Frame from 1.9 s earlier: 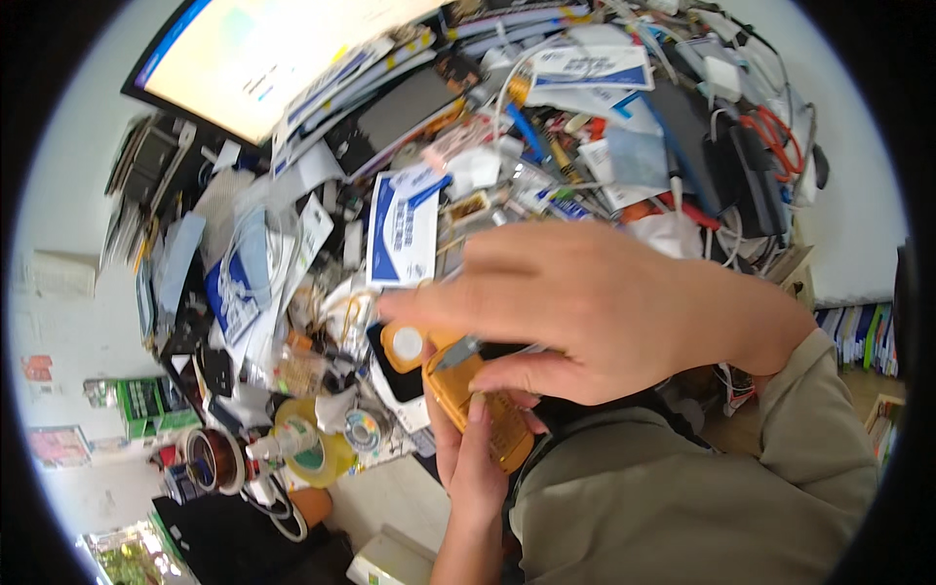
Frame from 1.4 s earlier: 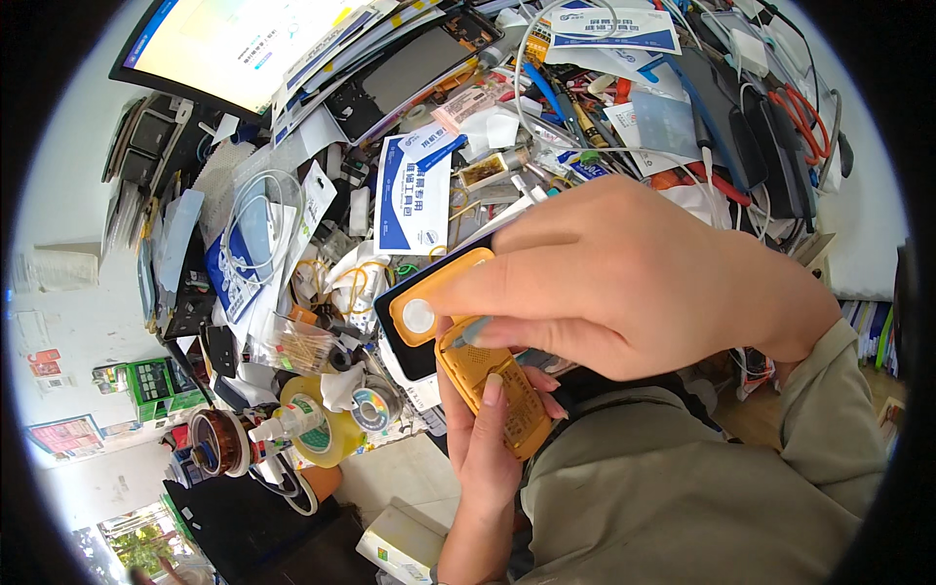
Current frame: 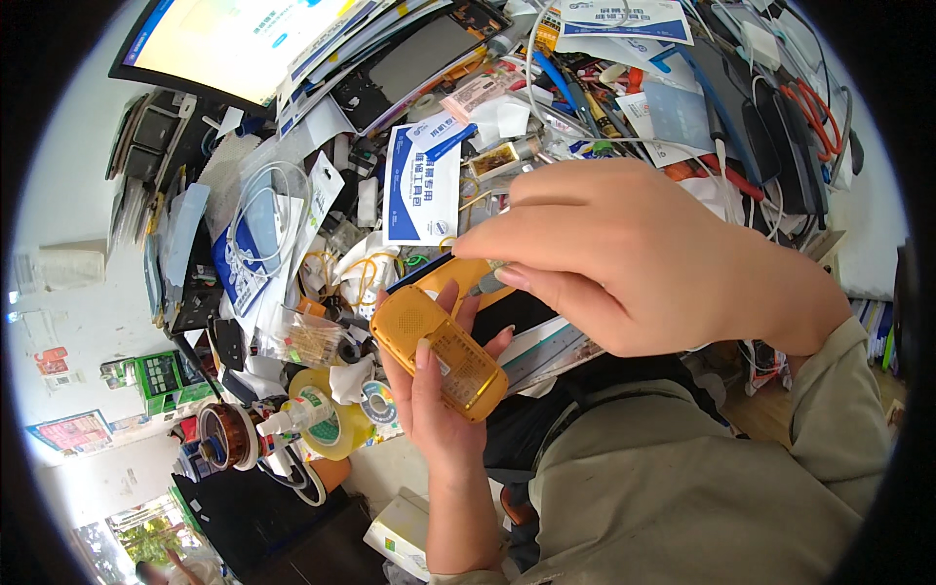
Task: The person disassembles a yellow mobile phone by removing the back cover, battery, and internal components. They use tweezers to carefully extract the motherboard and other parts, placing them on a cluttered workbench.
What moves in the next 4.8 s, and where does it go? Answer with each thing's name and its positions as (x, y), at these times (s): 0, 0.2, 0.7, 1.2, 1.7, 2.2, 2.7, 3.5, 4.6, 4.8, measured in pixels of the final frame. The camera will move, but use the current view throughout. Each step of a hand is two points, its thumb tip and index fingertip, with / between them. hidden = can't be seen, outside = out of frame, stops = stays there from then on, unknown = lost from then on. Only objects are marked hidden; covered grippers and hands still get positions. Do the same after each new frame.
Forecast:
yellow mobile phone: (439, 352) (442, 362) (456, 383) (465, 386) (467, 384) (464, 384) (462, 383) (452, 380) (416, 349) (414, 375)
small grey screwdriver: (506, 275) (510, 281) (516, 293) (505, 302) (483, 307) (476, 309) (468, 310) hidden (493, 250) (503, 263)
left hand: (421, 345)/(384, 294) (425, 357)/(387, 303) (408, 406)/(402, 310) (400, 410)/(409, 312) (398, 397)/(428, 316) (372, 408)/(420, 316) (368, 408)/(419, 315) (357, 409)/(405, 315) (433, 358)/(382, 310) (336, 386)/(384, 303)
right hand: (525, 267)/(484, 249) (529, 269)/(487, 250) (548, 262)/(483, 248) (544, 280)/(488, 261) (526, 306)/(444, 261) (511, 319)/(438, 281) (518, 319)/(435, 277) (526, 280)/(454, 259) (514, 226)/(495, 218) (522, 242)/(482, 224)

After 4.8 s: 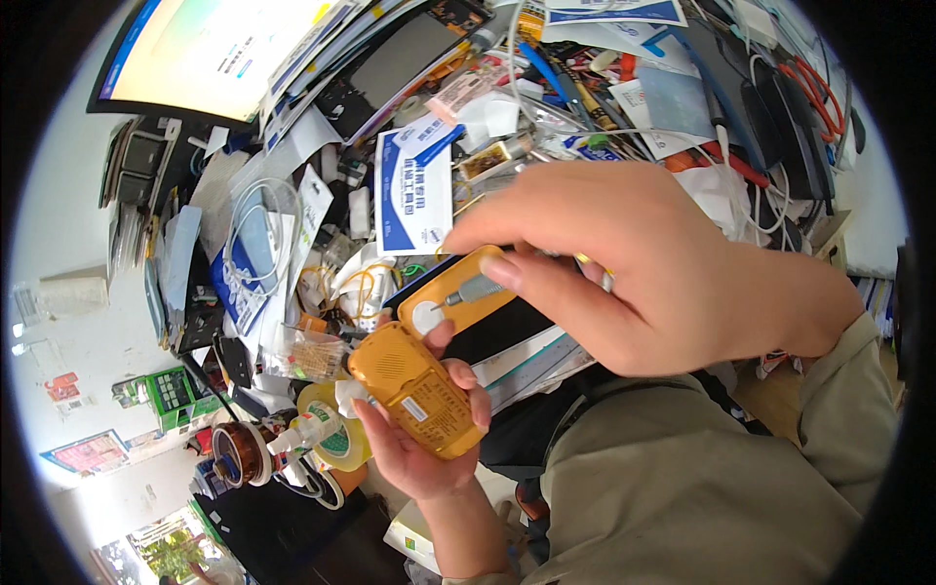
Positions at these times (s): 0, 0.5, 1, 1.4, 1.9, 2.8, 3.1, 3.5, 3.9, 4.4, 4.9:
yellow mobile phone: (417, 389) (433, 397) (433, 397) (437, 397) (440, 398) (443, 402) (443, 399) (438, 397) (445, 381) (451, 373) (446, 383)
small grey screwdriver: (494, 282) (471, 319) (461, 334) hidden hidden hidden hidden hidden hidden hidden hidden
left hand: (339, 404)/(382, 317) (351, 411)/(395, 320) (360, 410)/(395, 326) (371, 418)/(400, 342) (379, 414)/(409, 345) (364, 423)/(426, 348) (365, 417)/(419, 346) (358, 420)/(415, 345) (352, 424)/(405, 327) (360, 425)/(407, 328) (346, 421)/(411, 319)
right hand: (514, 257)/(470, 242) (506, 299)/(445, 289) (504, 318)/(445, 298) (497, 356)/(426, 329) (499, 347)/(420, 318) (508, 367)/(412, 339) (513, 346)/(444, 320) (520, 345)/(438, 328) (502, 410)/(448, 412) (499, 415)/(426, 418) (473, 430)/(368, 404)

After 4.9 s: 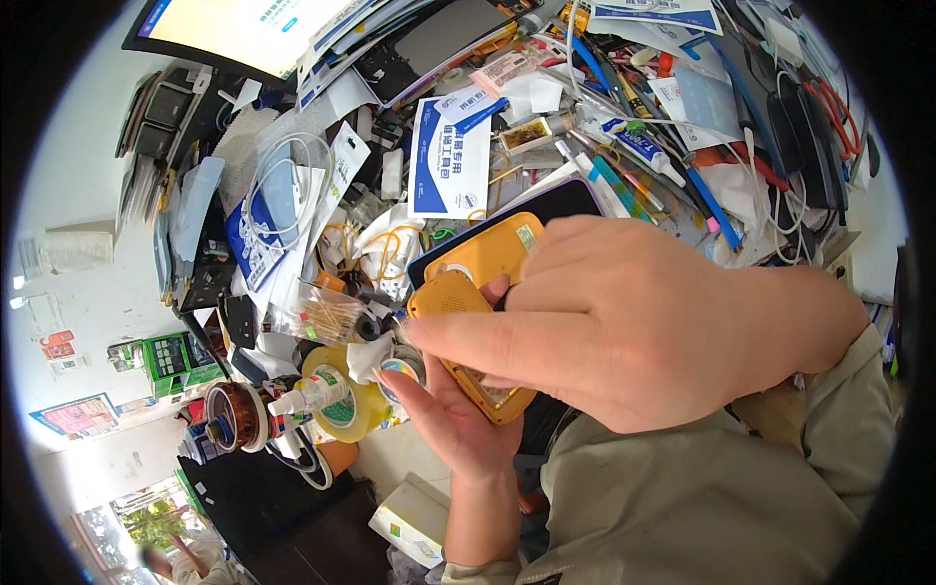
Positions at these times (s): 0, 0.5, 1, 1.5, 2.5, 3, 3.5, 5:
yellow mobile phone: (471, 348) (468, 345) (464, 337) (467, 338) (456, 321) (452, 329) (457, 338) (451, 345)
small grey screwdriver: hidden hidden hidden hidden (528, 255) (530, 305) hidden hidden
left hand: (360, 381)/(440, 279) (361, 389)/(425, 292) (356, 383)/(428, 285) (363, 368)/(437, 280) (358, 348)/(431, 258) (347, 369)/(416, 270) (349, 383)/(413, 276) (355, 385)/(410, 299)
right hand: (512, 384)/(409, 342) (540, 381)/(442, 317) (509, 390)/(419, 336) (522, 363)/(427, 326) (550, 242)/(511, 230) (572, 292)/(511, 273) (568, 313)/(506, 286) (549, 334)/(521, 304)

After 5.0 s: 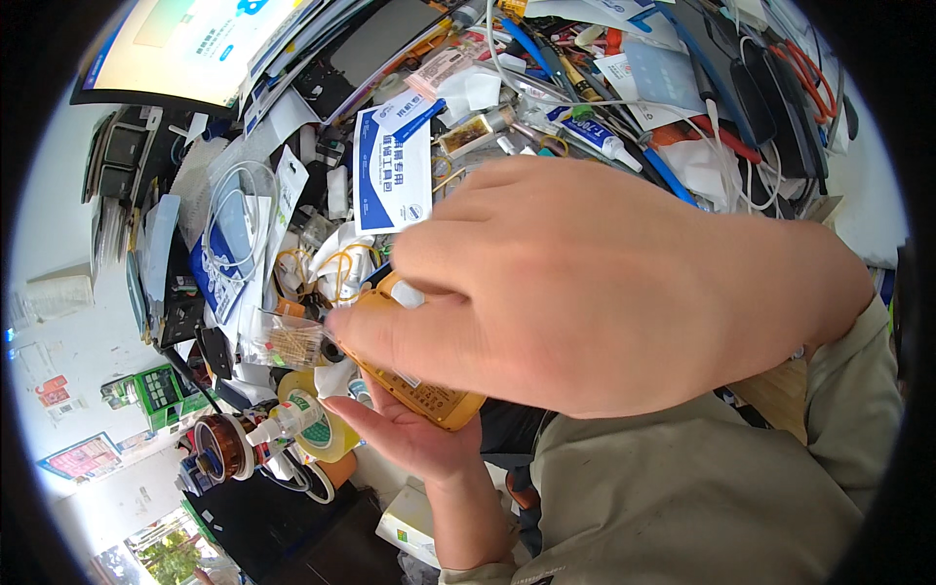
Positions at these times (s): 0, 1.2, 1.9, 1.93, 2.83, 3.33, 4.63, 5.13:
yellow mobile phone: (412, 361) (411, 360) (409, 353) (409, 353) (435, 307) (363, 329) (401, 402) (393, 394)
left hand: (322, 411)/(368, 318) (326, 401)/(370, 324) (323, 391)/(370, 300) (322, 391)/(369, 297) (474, 324)/(399, 253) (289, 354)/(329, 271) (343, 439)/(349, 357) (332, 435)/(338, 345)
right hand: (487, 356)/(455, 328) (478, 345)/(413, 319) (510, 314)/(439, 285) (511, 307)/(441, 279) (495, 218)/(509, 216) (519, 344)/(506, 344) (532, 426)/(460, 409) (523, 434)/(443, 401)

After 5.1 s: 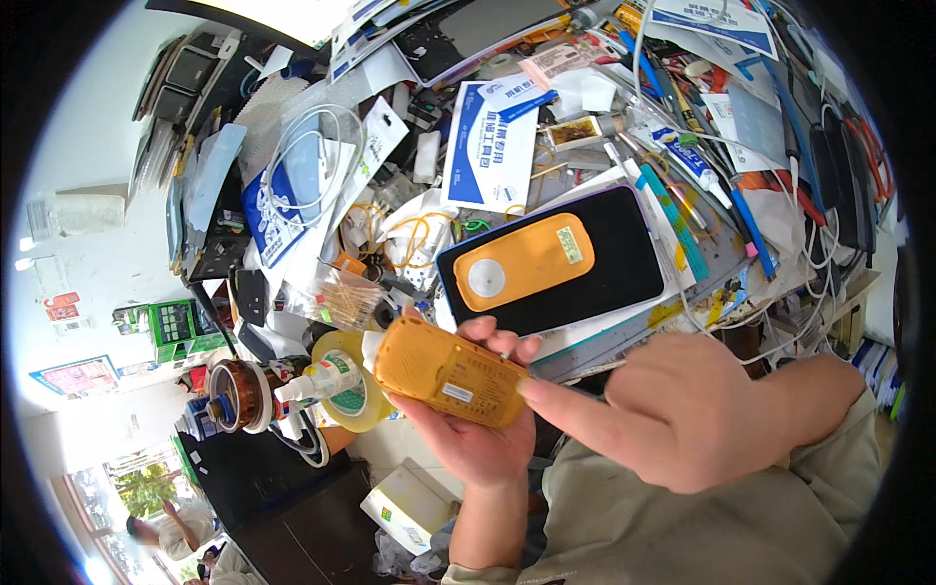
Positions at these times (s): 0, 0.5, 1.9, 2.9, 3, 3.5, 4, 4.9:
yellow mobile phone: (452, 373) (446, 315) (444, 312) (483, 303) (477, 307) (476, 312) stops
small grey screwdriver: hidden hidden hidden (623, 264) (640, 289) (557, 412) hidden hidden
left hand: (377, 405)/(402, 311) (364, 338)/(409, 256) (364, 337)/(410, 261) (381, 310)/(477, 241) (374, 312)/(469, 242) (373, 324)/(464, 247) (367, 337)/(464, 256) (365, 332)/(460, 251)
right hand: (590, 435)/(533, 389) (602, 339)/(540, 283) (606, 337)/(547, 294) (633, 267)/(587, 235) (644, 285)/(594, 253) (598, 380)/(542, 363) (566, 421)/(490, 402) (585, 402)/(493, 387)

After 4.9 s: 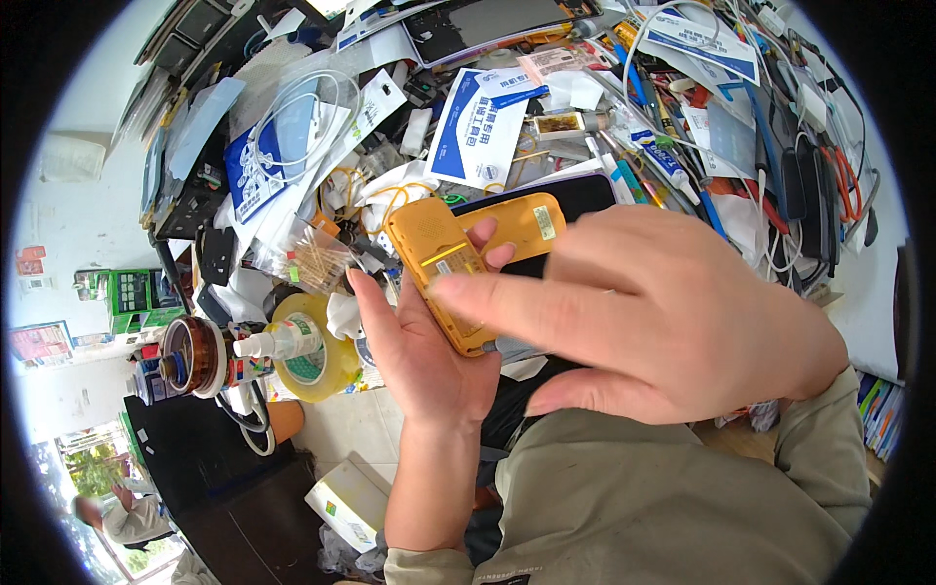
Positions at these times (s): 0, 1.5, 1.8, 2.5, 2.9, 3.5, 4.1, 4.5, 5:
yellow mobile phone: (448, 275) (451, 274) (462, 268) (450, 302) (461, 304) (478, 286) (517, 222) (484, 264) (507, 249)
small grey screwdriver: hidden (574, 222) (613, 222) (652, 195) (633, 186) stops
left hand: (339, 282)/(441, 216) (343, 256)/(458, 211) (364, 247)/(471, 211) (426, 290)/(393, 239) (461, 290)/(417, 237) (488, 284)/(437, 236) (508, 215)/(416, 188) (504, 254)/(422, 215) (510, 236)/(441, 191)
right hand: (562, 355)/(476, 325) (599, 219)/(551, 173) (651, 224)/(613, 179) (651, 204)/(642, 176) (547, 366)/(463, 260) (572, 343)/(499, 237) (592, 231)/(535, 183) (583, 307)/(507, 223) (598, 319)/(505, 207)

